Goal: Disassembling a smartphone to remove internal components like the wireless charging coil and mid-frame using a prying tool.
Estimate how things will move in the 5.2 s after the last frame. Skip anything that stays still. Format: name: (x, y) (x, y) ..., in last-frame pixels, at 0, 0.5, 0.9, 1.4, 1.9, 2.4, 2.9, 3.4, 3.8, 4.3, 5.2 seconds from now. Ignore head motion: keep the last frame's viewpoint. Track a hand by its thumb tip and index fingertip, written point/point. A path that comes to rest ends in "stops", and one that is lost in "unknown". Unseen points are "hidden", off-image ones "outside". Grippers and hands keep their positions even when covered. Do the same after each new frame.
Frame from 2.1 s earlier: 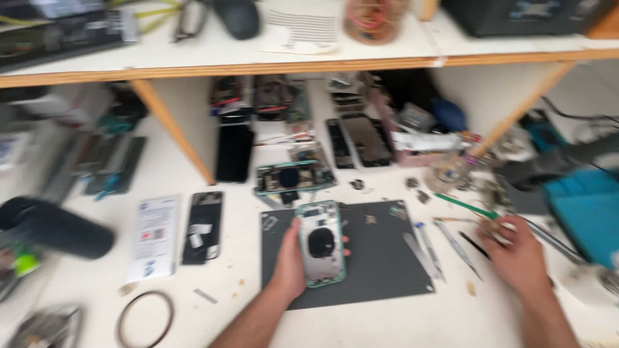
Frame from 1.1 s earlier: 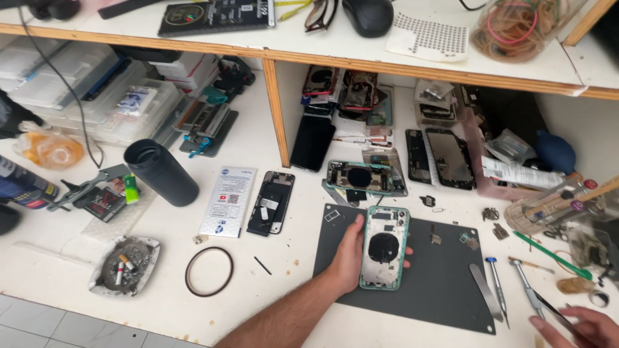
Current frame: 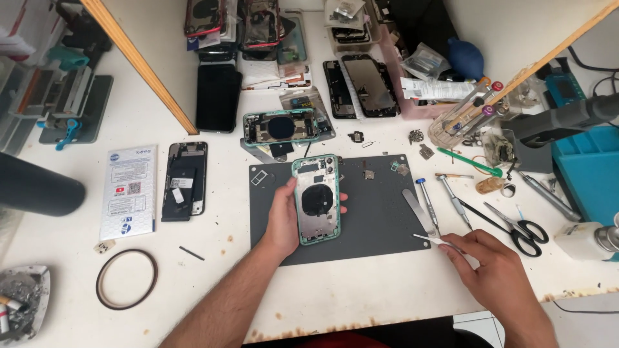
mint green phone housing: (317, 199) (329, 218) (337, 248) (348, 240) (335, 199) (328, 198) (329, 197) (329, 197) (328, 196) (330, 199) (333, 197)
thin metal prying tool: (437, 242) (439, 223) (392, 191) (401, 200) (396, 200) (381, 202) (378, 217) (375, 216) (374, 215) (362, 205) (375, 218)
round black wireless charging coil: (317, 199) (330, 217) (337, 247) (348, 239) (335, 198) (327, 196) (328, 194) (328, 193) (327, 192) (330, 195) (336, 196)
left hand: (293, 180)/(331, 177) (310, 198)/(350, 197) (325, 221)/(360, 232) (321, 207)/(348, 217) (322, 210)/(318, 179) (322, 215)/(316, 180) (325, 207)/(322, 183) (325, 198)/(325, 184) (324, 197)/(324, 181) (326, 199)/(327, 188) (332, 210)/(331, 190)
right hand: (446, 250)/(444, 236) (445, 230)/(435, 220) (393, 208)/(385, 204) (391, 211)/(382, 217) (382, 213)/(377, 219) (376, 219)/(372, 214) (382, 228)/(382, 221) (379, 223)/(375, 211) (378, 223)/(374, 211) (371, 215)/(366, 206) (371, 218)/(377, 215)

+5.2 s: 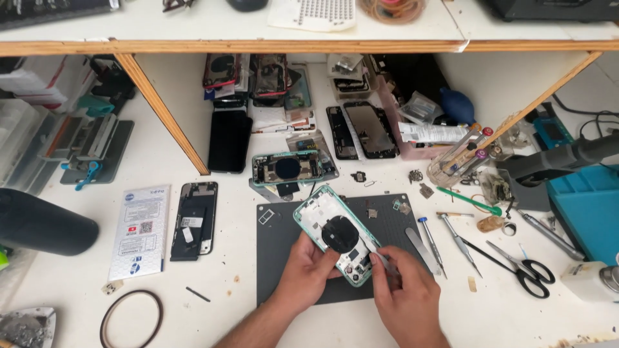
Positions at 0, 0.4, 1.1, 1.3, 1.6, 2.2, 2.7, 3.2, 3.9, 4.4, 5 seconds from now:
right hand: (376, 257)/(381, 254) (371, 253)/(374, 249) (367, 253)/(373, 246) (368, 253)/(374, 246) (370, 252)/(376, 247) (372, 250)/(378, 245) (372, 250)/(377, 244) (369, 250)/(375, 243) stops

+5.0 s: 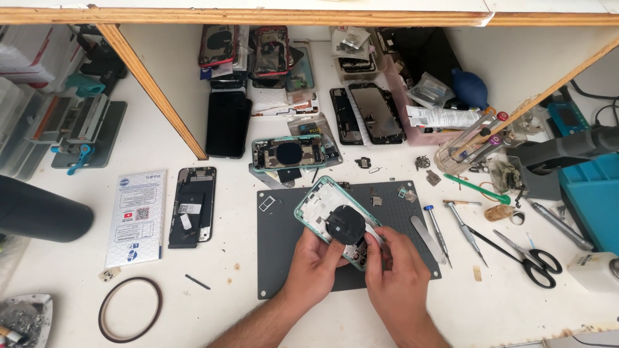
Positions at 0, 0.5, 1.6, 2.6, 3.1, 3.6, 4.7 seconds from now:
thin metal prying tool: (378, 240) (381, 238) (380, 238) (375, 233) (375, 231) (371, 230) (368, 227)
round black wireless charging coil: (346, 224) (347, 225) (346, 227) (346, 226) (346, 226) (345, 224) (333, 222)
left hand: (345, 236)/(340, 217) (344, 237)/(339, 216) (343, 236)/(340, 216) (342, 236)/(338, 216) (343, 237)/(340, 220) (345, 232)/(340, 214) (326, 216)/(332, 212)
right hand: (371, 240)/(377, 233) (375, 238)/(378, 230) (374, 238)/(378, 230) (374, 236)/(374, 228) (374, 236)/(373, 229) (373, 235)/(372, 228) (383, 239)/(374, 223)

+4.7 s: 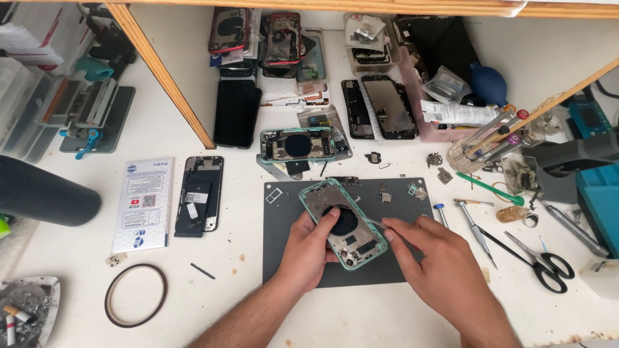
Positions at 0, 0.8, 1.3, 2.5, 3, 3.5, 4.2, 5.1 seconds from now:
thin metal prying tool: (377, 223) (366, 214) (367, 212) (377, 220) (379, 221) stops
round black wireless charging coil: (341, 217) (343, 218) (346, 218) (353, 226) (355, 229) (353, 227) (357, 231) (358, 231)
left hand: (334, 211)/(340, 207) (338, 211)/(342, 207) (344, 222)/(343, 210) (351, 229)/(350, 218) (352, 230)/(351, 220) (351, 230)/(347, 219) (354, 231)/(354, 225) (353, 230)/(354, 223)
right hand: (393, 237)/(383, 220) (378, 228)/(370, 213) (379, 225)/(374, 211) (388, 231)/(385, 218) stops

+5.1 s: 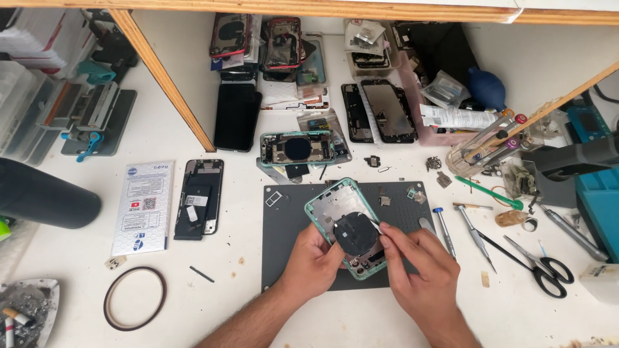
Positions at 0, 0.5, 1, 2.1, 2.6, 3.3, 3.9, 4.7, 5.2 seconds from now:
thin metal prying tool: (378, 228) (378, 229) (380, 229) (387, 236) (391, 235) (386, 233) (386, 232) (392, 239) (390, 236)
right hand: (388, 237)/(385, 224) (387, 238)/(385, 225) (388, 237)/(387, 228) (392, 240)/(392, 231) (396, 242)/(398, 236) (393, 240)/(395, 232) (392, 240)/(393, 232) (388, 241)/(387, 231) (388, 238)/(388, 229)

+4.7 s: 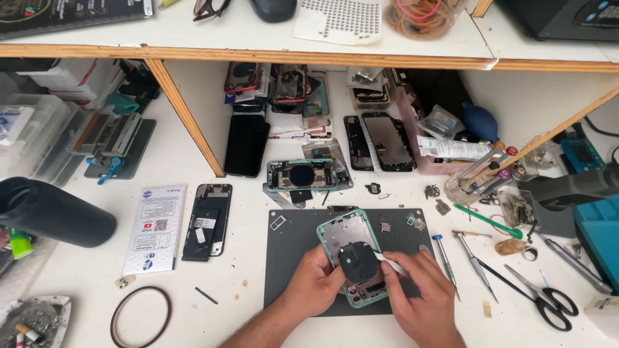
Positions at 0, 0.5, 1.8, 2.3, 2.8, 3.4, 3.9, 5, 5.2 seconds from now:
mint green phone housing: (354, 257) (354, 256) (353, 256) (352, 257) (353, 258) (351, 257) (345, 255) (359, 266) (362, 271)
thin metal prying tool: (391, 263) (389, 260) (388, 264) (392, 269) (393, 272) (391, 268) (396, 232) (390, 219) (379, 223)
round black wireless charging coil: (358, 262) (357, 258) (356, 260) (357, 261) (357, 262) (355, 258) (344, 245) (356, 260) (357, 264)
left hand: (358, 259)/(358, 254) (355, 258)/(356, 247) (354, 259)/(355, 250) (357, 260)/(357, 250) (357, 261)/(358, 252) (355, 258)/(353, 254) (345, 245)/(348, 242) (352, 268)/(359, 255) (355, 270)/(364, 257)
right hand: (386, 265)/(386, 256) (387, 262)/(387, 254) (385, 268)/(385, 259) (385, 267)/(386, 260) (386, 268)/(387, 262) (382, 266)/(386, 261) (376, 264)/(402, 263) (367, 253)/(396, 251) (364, 256)/(391, 253)

